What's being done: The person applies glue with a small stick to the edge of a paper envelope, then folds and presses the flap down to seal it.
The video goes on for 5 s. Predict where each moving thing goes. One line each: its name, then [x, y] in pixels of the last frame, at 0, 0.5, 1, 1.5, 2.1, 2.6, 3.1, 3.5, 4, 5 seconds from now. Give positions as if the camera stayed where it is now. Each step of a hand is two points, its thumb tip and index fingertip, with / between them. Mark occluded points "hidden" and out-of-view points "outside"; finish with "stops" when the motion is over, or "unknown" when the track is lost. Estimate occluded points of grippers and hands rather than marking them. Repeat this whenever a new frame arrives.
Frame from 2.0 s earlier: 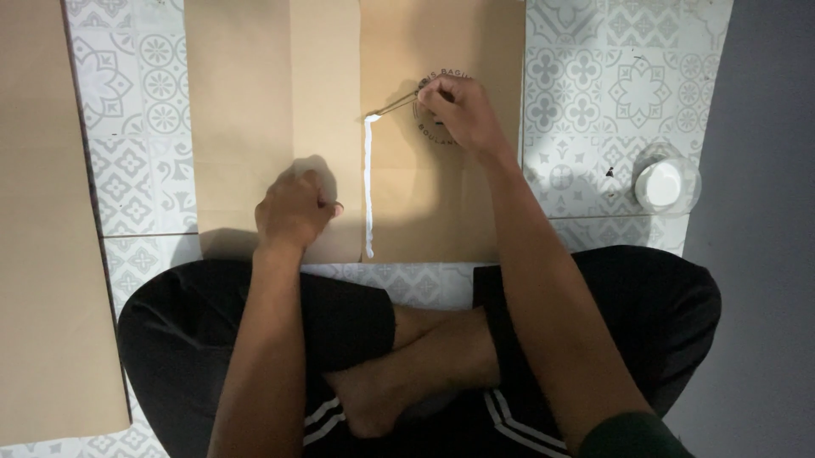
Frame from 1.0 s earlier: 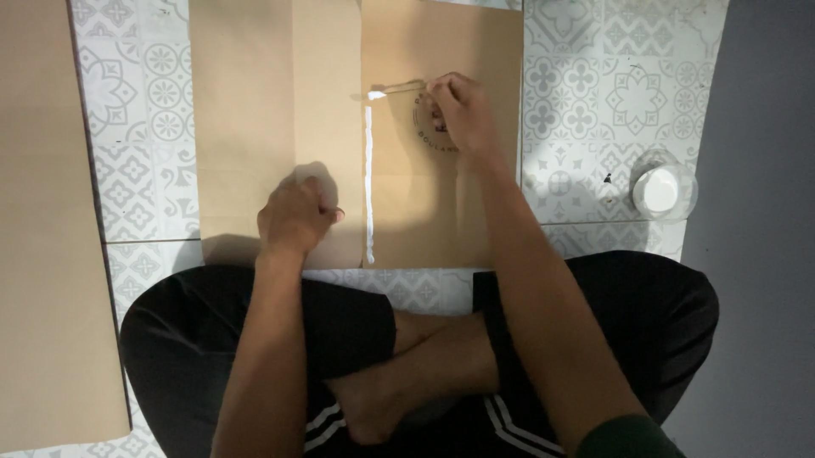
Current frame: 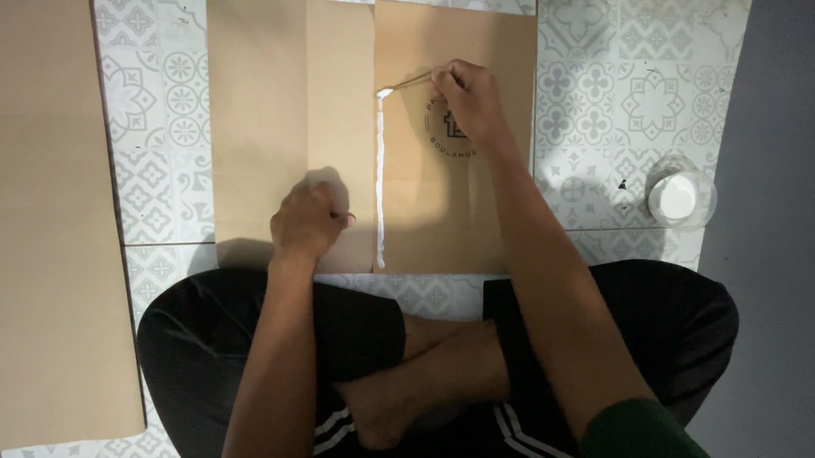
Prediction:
thin wooden glue stick: [411, 80] [413, 75] [418, 62] [413, 73] [413, 64] [417, 57] [416, 48] [415, 48] [417, 34] [420, 34]
right hand: [439, 72]/[440, 98] [442, 71]/[437, 92] [443, 64]/[440, 71] [436, 71]/[435, 76] [437, 62]/[436, 67] [444, 48]/[441, 66] [439, 40]/[440, 59] [439, 42]/[437, 57] [443, 35]/[438, 43] [443, 35]/[438, 40]

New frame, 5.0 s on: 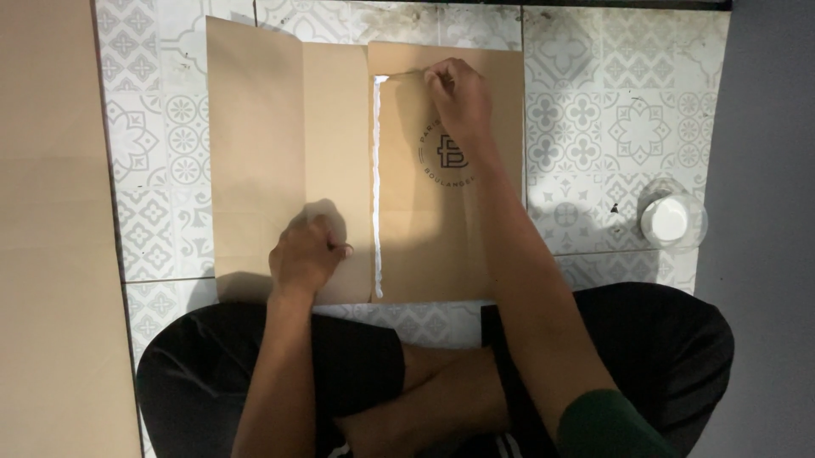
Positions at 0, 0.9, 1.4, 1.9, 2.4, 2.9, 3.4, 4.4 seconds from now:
thin wooden glue stick: [410, 74] [406, 65] [407, 62] [410, 57] [414, 55] [409, 55] [411, 56] [408, 86]
right hand: [432, 75]/[428, 79] [431, 61]/[429, 74] [431, 61]/[432, 77] [435, 61]/[428, 74] [436, 57]/[431, 61] [428, 56]/[424, 56] [431, 57]/[426, 59] [434, 89]/[424, 90]

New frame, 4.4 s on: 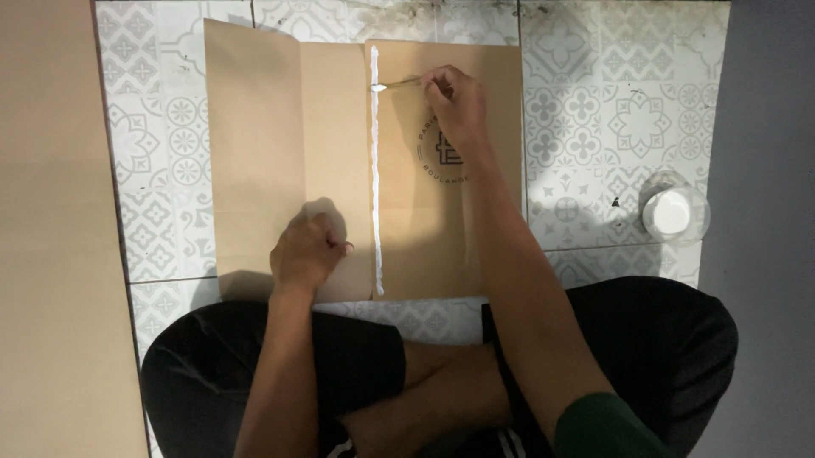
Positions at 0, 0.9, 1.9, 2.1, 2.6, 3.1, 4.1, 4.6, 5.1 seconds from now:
thin wooden glue stick: [405, 83] [403, 103] [398, 139] [397, 148] [412, 168] [406, 200] [400, 232] [401, 244] [665, 194]
right hand: [431, 85]/[421, 86] [427, 101]/[423, 110] [421, 131]/[418, 139] [415, 137]/[412, 139] [433, 156]/[440, 168] [430, 199]/[426, 197] [415, 225]/[418, 224] [416, 236]/[423, 231] [711, 221]/[692, 210]

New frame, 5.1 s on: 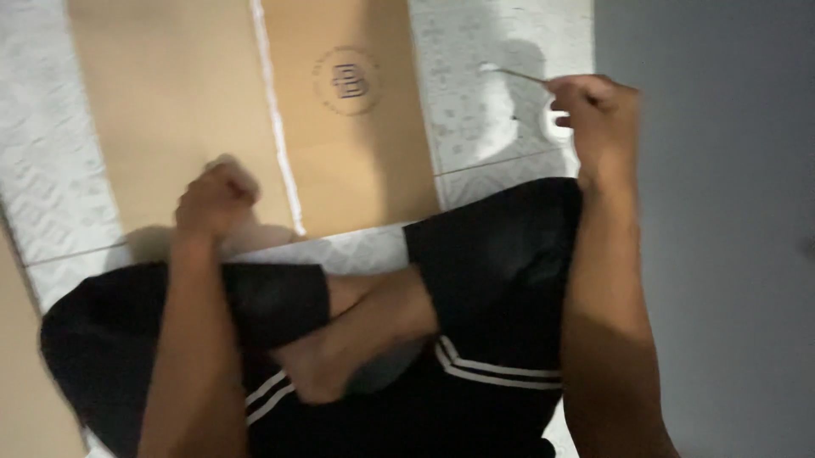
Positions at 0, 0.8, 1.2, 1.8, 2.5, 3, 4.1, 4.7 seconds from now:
thin wooden glue stick: [523, 76] [578, 138] stops
brown paper envelope with logo: [264, 112] [264, 112] [264, 112] [266, 112] [307, 137] [305, 150] [316, 155] [313, 155]
left hand: [247, 200]/[251, 193] [200, 129]/[185, 159] [121, 182]/[52, 163] [102, 147]/[97, 124] [182, 113]/[191, 83] [228, 133]/[226, 89] [263, 139]/[204, 106] [253, 136]/[210, 98]
right hand: [563, 93]/[546, 85] [595, 150]/[588, 160] [624, 146]/[626, 131] [356, 185]/[360, 129] [338, 218]/[350, 166] [330, 237]/[336, 173] [303, 124]/[266, 100] [284, 120]/[256, 98]

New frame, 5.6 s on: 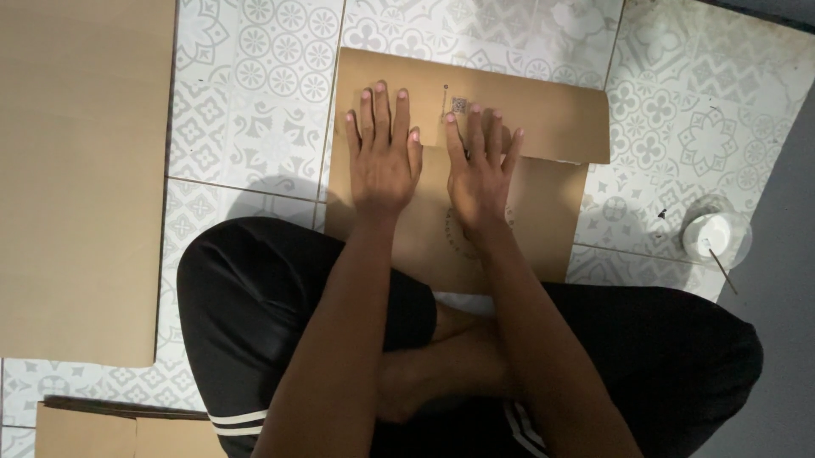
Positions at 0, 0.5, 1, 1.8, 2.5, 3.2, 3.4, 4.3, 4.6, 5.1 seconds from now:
right hand: [462, 146]/[448, 117] [467, 145]/[451, 117] [465, 147]/[447, 119] [508, 96]/[550, 58] [494, 108]/[524, 66] [473, 114]/[506, 69] [474, 115]/[501, 72] [464, 117]/[496, 74] [465, 124]/[496, 82] [491, 136]/[545, 104]

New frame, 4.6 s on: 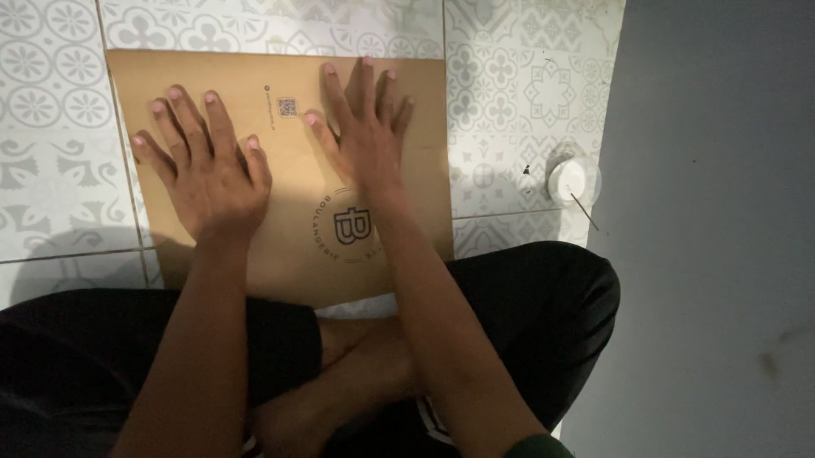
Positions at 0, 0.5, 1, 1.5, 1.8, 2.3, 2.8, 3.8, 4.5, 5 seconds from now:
left hand: [247, 137]/[207, 91] [248, 136]/[204, 90] [266, 133]/[206, 90] [276, 136]/[215, 86] [278, 136]/[215, 91] [282, 140]/[214, 94] [282, 128]/[255, 82] [275, 132]/[241, 83] [296, 114]/[276, 60] [214, 99]/[139, 49]
right hand: [308, 119]/[329, 67] [339, 128]/[387, 84] [411, 133]/[464, 130] [367, 116]/[388, 74] [293, 142]/[303, 88] [290, 144]/[299, 92] [297, 145]/[301, 93] [400, 88]/[441, 61] [304, 115]/[314, 63] [307, 115]/[315, 62]

